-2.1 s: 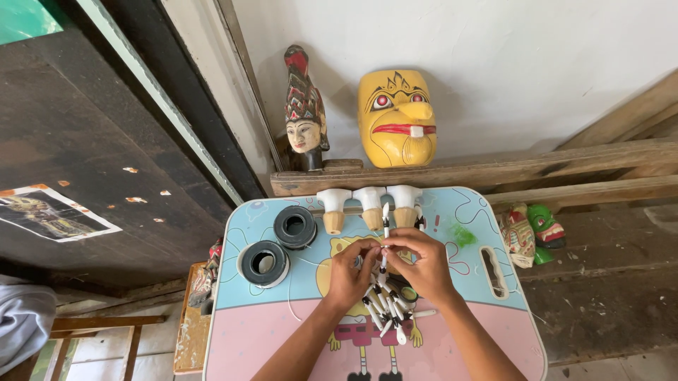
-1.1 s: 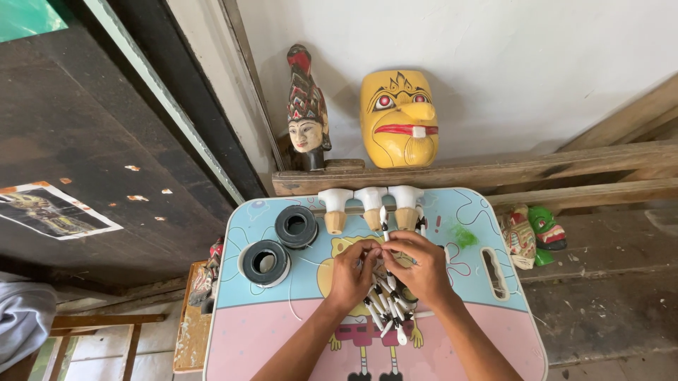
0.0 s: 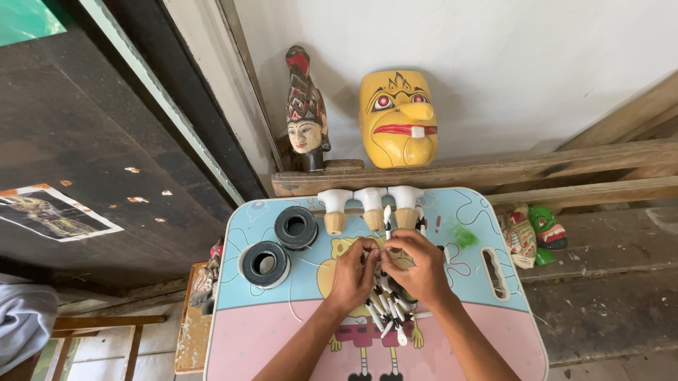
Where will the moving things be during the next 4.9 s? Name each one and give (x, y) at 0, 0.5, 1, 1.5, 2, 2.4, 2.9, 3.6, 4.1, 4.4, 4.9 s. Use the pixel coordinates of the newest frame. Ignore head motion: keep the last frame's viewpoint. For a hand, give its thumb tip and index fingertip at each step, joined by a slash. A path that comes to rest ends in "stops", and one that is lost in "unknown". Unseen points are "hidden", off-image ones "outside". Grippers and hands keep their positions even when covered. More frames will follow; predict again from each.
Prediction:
white and black puppet arm: (388, 232) (385, 233) (388, 232) (386, 230) (388, 230) (396, 225) (399, 229) (395, 232) (398, 247) (399, 252) (399, 240)
left hand: (377, 251)/(378, 253) (378, 251)/(382, 254) (372, 245)/(380, 249) (373, 244)/(380, 248) (378, 246)/(382, 250) (370, 241)/(377, 242) (385, 255)/(388, 244) (371, 248)/(377, 241) stops
right hand: (387, 250)/(385, 248) (386, 251)/(384, 252) (386, 250)/(381, 243) (387, 249)/(381, 237) (388, 250)/(383, 240) (401, 242)/(394, 234) (402, 243)/(395, 238) (402, 244)/(396, 241) (389, 248)/(379, 242) (382, 251)/(376, 244) (380, 288)/(393, 288)

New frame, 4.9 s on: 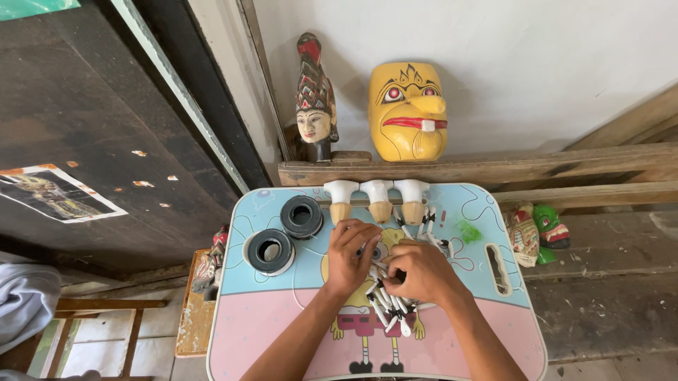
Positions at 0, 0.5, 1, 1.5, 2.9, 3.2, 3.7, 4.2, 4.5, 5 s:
right hand: (385, 279)/(397, 280) (388, 323)/(396, 284) (399, 320)/(402, 279) (383, 312)/(394, 275) (386, 239)/(382, 236) (386, 239)/(382, 237) (387, 238)/(384, 239) (384, 239)/(382, 241) (388, 241)/(384, 244) (394, 233)/(391, 236)

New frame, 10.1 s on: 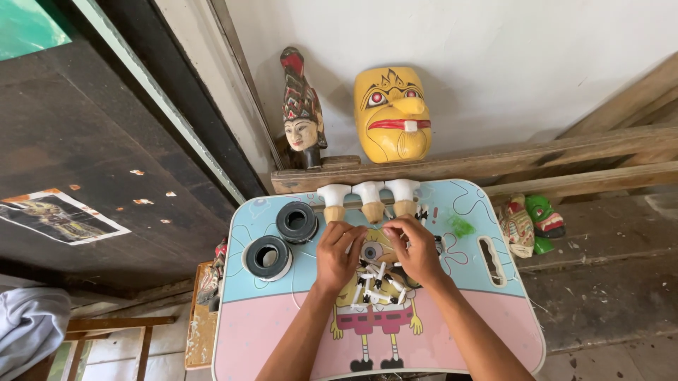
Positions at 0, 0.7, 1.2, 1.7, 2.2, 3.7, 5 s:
white and black puppet arm: hidden hidden hidden (359, 291) (365, 261) (381, 234) (375, 238)
left hand: (365, 232)/(365, 231) (378, 238)/(374, 221) (368, 231)/(369, 231) (353, 226)/(356, 226) stops
right hand: (386, 228)/(382, 226) (381, 233)/(380, 234) (379, 239)/(378, 233) (362, 289)/(354, 284) (372, 265)/(360, 258) (386, 240)/(380, 235) (381, 240)/(369, 245)

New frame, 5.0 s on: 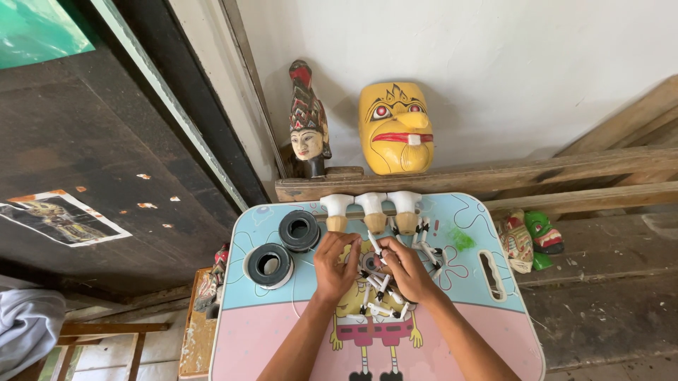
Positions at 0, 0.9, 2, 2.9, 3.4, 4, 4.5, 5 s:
left hand: (358, 238)/(361, 237) (358, 238)/(361, 237) (361, 240)/(362, 240) (365, 241)/(363, 235) (370, 245)/(370, 238) (379, 250)/(379, 243) stops
right hand: (383, 250)/(371, 255) (384, 254)/(368, 257) (378, 253)/(370, 249) (378, 250)/(373, 243) (380, 248)/(369, 244) (381, 249)/(379, 239) (380, 248)/(385, 242) (385, 247)/(389, 241)

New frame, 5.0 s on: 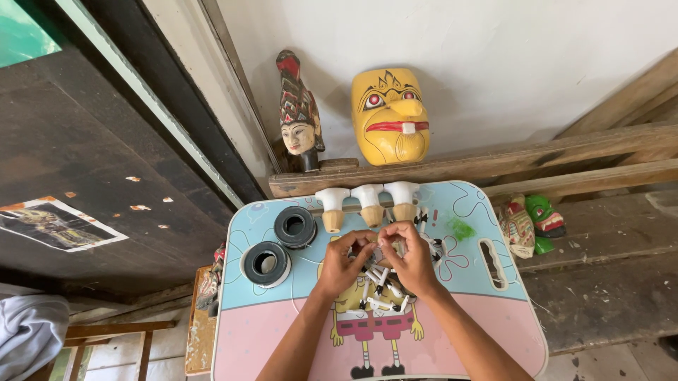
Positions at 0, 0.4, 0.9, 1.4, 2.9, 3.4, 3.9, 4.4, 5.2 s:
white and black puppet arm: (386, 244) (386, 246) (383, 244) (380, 246) (384, 249) (382, 251) (373, 247) (365, 242) (364, 242)
black-handled scissors: hidden hidden hidden hidden (401, 282) (401, 282) (401, 282) (389, 262) (373, 234)
left hand: (375, 245)/(377, 239) (376, 246)/(379, 242) (375, 244)/(376, 241) (375, 241)/(376, 238) (377, 242)/(374, 238) (375, 243)/(373, 240) (364, 235)/(363, 232) (355, 230)/(354, 229) (353, 228)/(352, 226)

